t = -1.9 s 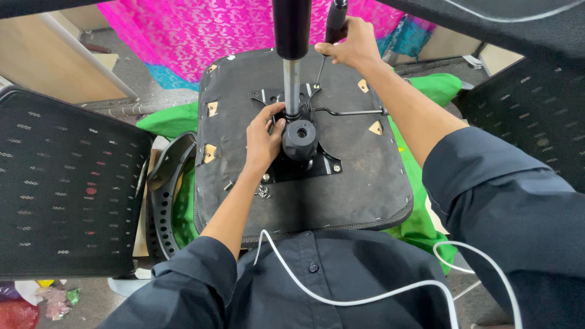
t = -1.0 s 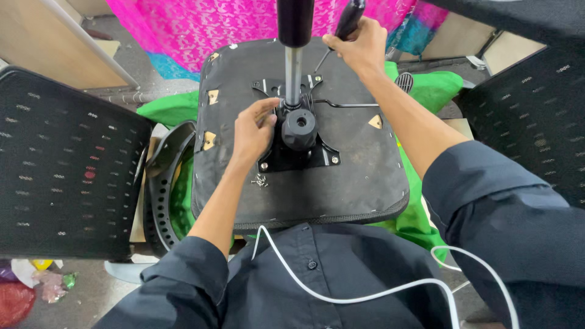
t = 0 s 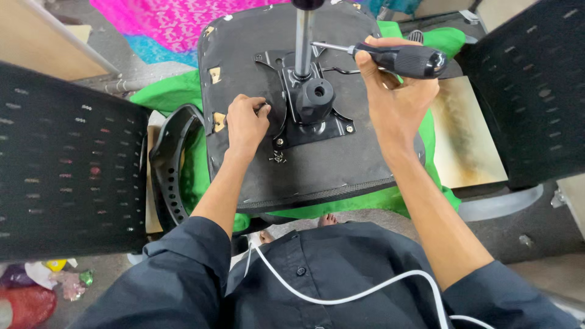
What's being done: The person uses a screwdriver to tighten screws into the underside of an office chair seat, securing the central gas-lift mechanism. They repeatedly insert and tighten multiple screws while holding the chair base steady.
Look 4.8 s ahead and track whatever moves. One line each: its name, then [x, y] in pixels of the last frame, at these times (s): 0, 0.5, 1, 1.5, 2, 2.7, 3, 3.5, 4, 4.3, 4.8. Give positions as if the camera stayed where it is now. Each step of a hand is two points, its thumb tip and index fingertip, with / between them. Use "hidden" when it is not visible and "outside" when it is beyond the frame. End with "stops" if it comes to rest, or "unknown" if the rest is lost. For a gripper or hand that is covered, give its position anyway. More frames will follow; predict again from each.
black-handled screwdriver: [384, 57] [364, 81] [340, 88] [326, 86] [276, 83] [219, 66] [201, 67] stops
silver screw: [261, 105] [252, 102] [230, 121] [227, 124] [223, 123] [218, 122] stops
left hand: [267, 107]/[263, 100] [257, 101]/[255, 96] [229, 121]/[231, 115] [235, 127]/[228, 118] [223, 124]/[198, 99] [222, 124]/[190, 99] [222, 126]/[193, 100] [224, 125]/[201, 103] [224, 125]/[203, 104] stops
right hand: [360, 55]/[376, 45] [339, 78]/[359, 65] [317, 87]/[331, 74] [302, 86]/[315, 74] [256, 95]/[268, 82] [210, 82]/[223, 74] [194, 91]/[212, 70] [195, 88]/[209, 66] [194, 87]/[198, 69] [195, 90]/[200, 70] [190, 88]/[205, 69]

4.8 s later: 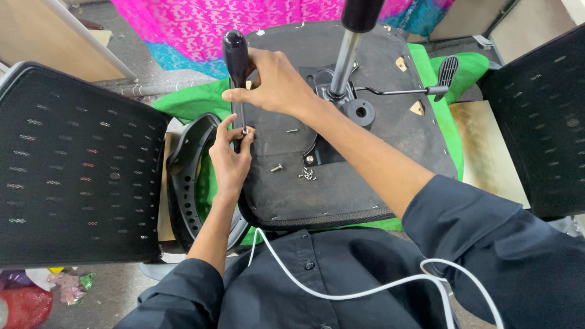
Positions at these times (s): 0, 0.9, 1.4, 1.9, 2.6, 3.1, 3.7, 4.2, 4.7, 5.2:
black-handled screwdriver: [238, 73] [234, 73] [227, 86] [232, 82] stops
right hand: [226, 97]/[241, 79] [226, 99]/[240, 77] [226, 110]/[234, 89] [228, 105]/[239, 83] [223, 102]/[231, 81] [225, 106]/[232, 84] [228, 107]/[235, 87] stops

